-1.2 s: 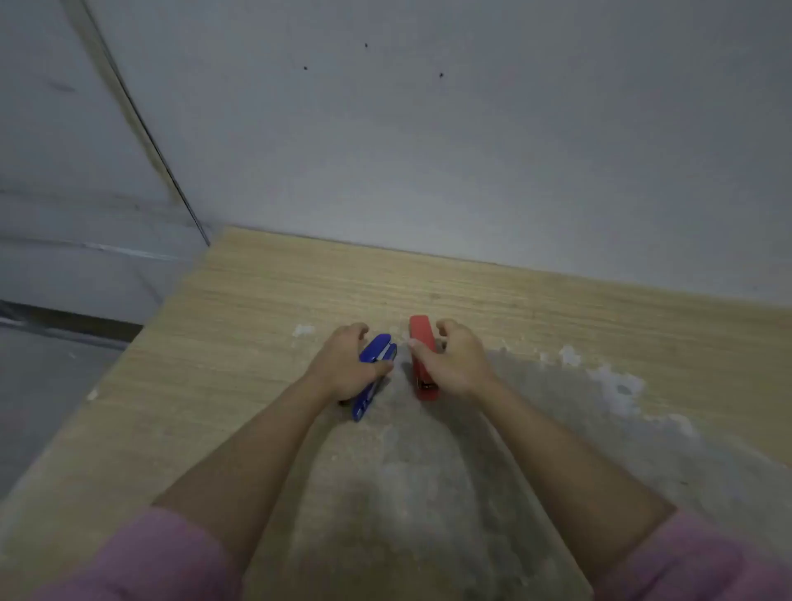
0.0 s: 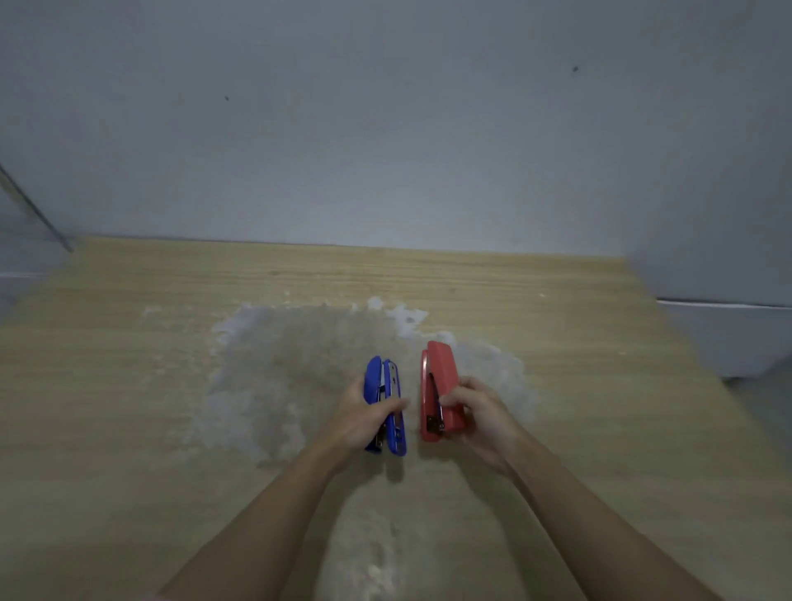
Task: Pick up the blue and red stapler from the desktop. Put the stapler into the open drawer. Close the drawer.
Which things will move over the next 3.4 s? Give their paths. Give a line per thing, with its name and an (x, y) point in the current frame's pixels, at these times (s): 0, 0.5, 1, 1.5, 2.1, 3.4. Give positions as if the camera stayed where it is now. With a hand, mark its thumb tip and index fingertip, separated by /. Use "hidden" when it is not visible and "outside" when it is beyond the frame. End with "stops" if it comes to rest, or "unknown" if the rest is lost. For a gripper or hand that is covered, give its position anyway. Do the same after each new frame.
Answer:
blue stapler: (385, 404) (591, 586) outside outside outside outside
red stapler: (439, 390) (653, 590) outside outside outside outside
left hand: (404, 400)/(393, 391) (588, 542)/(599, 563) outside outside outside outside
right hand: (437, 404)/(436, 387) outside/(638, 575) outside outside outside outside

